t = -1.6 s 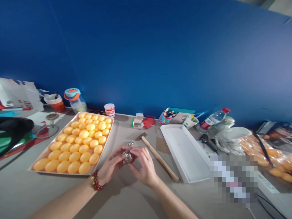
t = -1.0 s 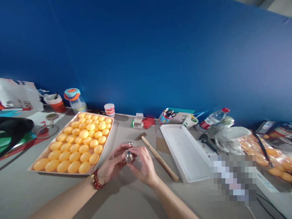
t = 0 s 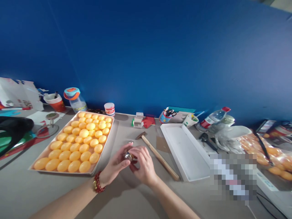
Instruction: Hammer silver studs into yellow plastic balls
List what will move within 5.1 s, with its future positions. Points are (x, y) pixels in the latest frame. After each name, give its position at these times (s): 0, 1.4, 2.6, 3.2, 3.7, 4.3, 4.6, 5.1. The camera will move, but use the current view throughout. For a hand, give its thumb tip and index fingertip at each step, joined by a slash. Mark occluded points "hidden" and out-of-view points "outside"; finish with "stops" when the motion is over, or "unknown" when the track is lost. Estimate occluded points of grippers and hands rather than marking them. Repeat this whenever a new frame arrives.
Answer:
yellow ball with silver studs: (128, 157) (129, 154) (128, 151) stops
left hand: (129, 159)/(132, 145) (125, 151)/(130, 146) (126, 154)/(129, 145) (128, 157)/(130, 146) (126, 154)/(131, 145) stops
right hand: (132, 162)/(129, 152) (131, 160)/(134, 143) (131, 155)/(132, 155) (136, 156)/(135, 155) stops

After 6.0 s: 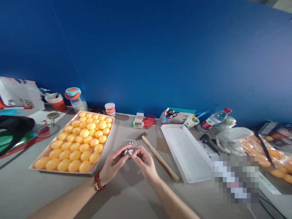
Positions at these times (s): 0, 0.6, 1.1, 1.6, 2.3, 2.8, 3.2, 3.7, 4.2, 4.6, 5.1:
left hand: (127, 155)/(131, 147) (127, 156)/(131, 147) (127, 155)/(130, 147) (127, 156)/(131, 147) (127, 157)/(131, 148) (127, 158)/(132, 148) (128, 157)/(132, 148) (126, 154)/(130, 150) (124, 155)/(129, 151) (124, 154)/(129, 152) (125, 150)/(129, 145)
right hand: (135, 155)/(134, 157) (134, 156)/(134, 159) (133, 155)/(134, 158) (133, 156)/(134, 158) (133, 156)/(134, 158) (135, 159)/(132, 156) (137, 158)/(132, 156) (155, 152)/(153, 147) (156, 151)/(155, 149) (156, 151)/(154, 148) (154, 147)/(152, 146)

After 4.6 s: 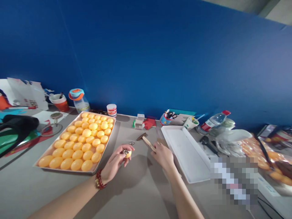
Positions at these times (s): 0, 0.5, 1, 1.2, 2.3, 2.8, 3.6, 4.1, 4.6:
yellow ball with silver studs: (127, 153) (128, 150) (123, 145) (123, 145) (122, 145) (123, 146) stops
hammer with wooden handle: (157, 155) (156, 151) (147, 154) (148, 155) (148, 154) (148, 154) (148, 154) (148, 155) (150, 150)
left hand: (126, 153)/(130, 151) (126, 150)/(131, 145) (124, 146)/(125, 138) (124, 145)/(125, 138) (124, 146)/(124, 139) (123, 147)/(125, 140) (121, 147)/(126, 141) (121, 148)/(123, 137) (120, 146)/(126, 140)
right hand: (156, 152)/(155, 149) (154, 148)/(153, 146) (144, 154)/(142, 154) (144, 155)/(141, 155) (144, 154)/(142, 155) (144, 154)/(143, 157) (144, 155)/(143, 157) (144, 155)/(143, 157) (147, 149)/(146, 152)

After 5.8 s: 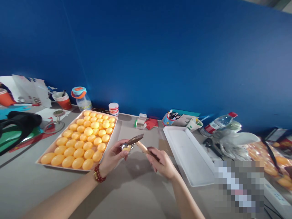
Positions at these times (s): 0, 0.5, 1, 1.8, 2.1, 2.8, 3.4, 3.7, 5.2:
hammer with wooden handle: (151, 155) (160, 153) (161, 153) (161, 157) stops
left hand: (128, 151)/(129, 142) (121, 142)/(128, 146) (123, 143)/(128, 142) (127, 151)/(129, 142) (126, 153)/(131, 146) (124, 146)/(128, 143) (124, 146)/(129, 141) (125, 148)/(130, 143) (131, 154)/(134, 145)
right hand: (147, 154)/(145, 156) (155, 148)/(154, 146) (157, 147)/(157, 146) (140, 146)/(137, 143) (137, 144)/(134, 144) (137, 145)/(135, 145) (141, 145)/(140, 146) (139, 149)/(140, 150) (137, 153)/(137, 155)

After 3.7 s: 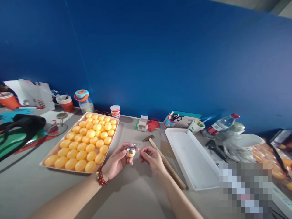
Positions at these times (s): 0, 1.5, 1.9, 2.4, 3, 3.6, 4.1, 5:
left hand: (127, 150)/(132, 146) (133, 156)/(136, 147) (133, 157)/(136, 147) (133, 157)/(136, 148) (132, 158)/(135, 148) (132, 159)/(135, 149) (133, 160)/(136, 149) (130, 152)/(132, 144)
right hand: (141, 151)/(141, 153) (139, 155)/(139, 157) (138, 155)/(139, 157) (138, 156)/(138, 157) (138, 156)/(139, 158) (138, 157)/(140, 159) (138, 158)/(140, 160) (162, 154)/(159, 150)

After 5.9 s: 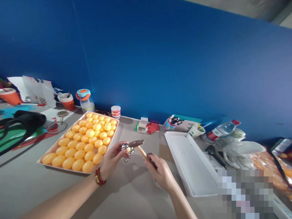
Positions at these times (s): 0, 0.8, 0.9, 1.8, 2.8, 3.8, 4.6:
yellow ball with silver studs: (126, 148) (127, 149) (127, 149) (134, 161) (122, 160) (121, 161) (121, 164)
hammer with wooden handle: (150, 161) (149, 161) (149, 161) (146, 168) stops
left hand: (126, 150)/(127, 143) (129, 152)/(128, 143) (128, 152)/(128, 143) (132, 162)/(136, 154) (126, 147)/(126, 158) (127, 161)/(126, 160) (119, 144)/(126, 161)
right hand: (145, 161)/(146, 165) (145, 162)/(146, 165) (145, 161)/(146, 165) (134, 167)/(138, 153) (140, 161)/(139, 152) (143, 156)/(141, 152) (142, 157)/(140, 152)

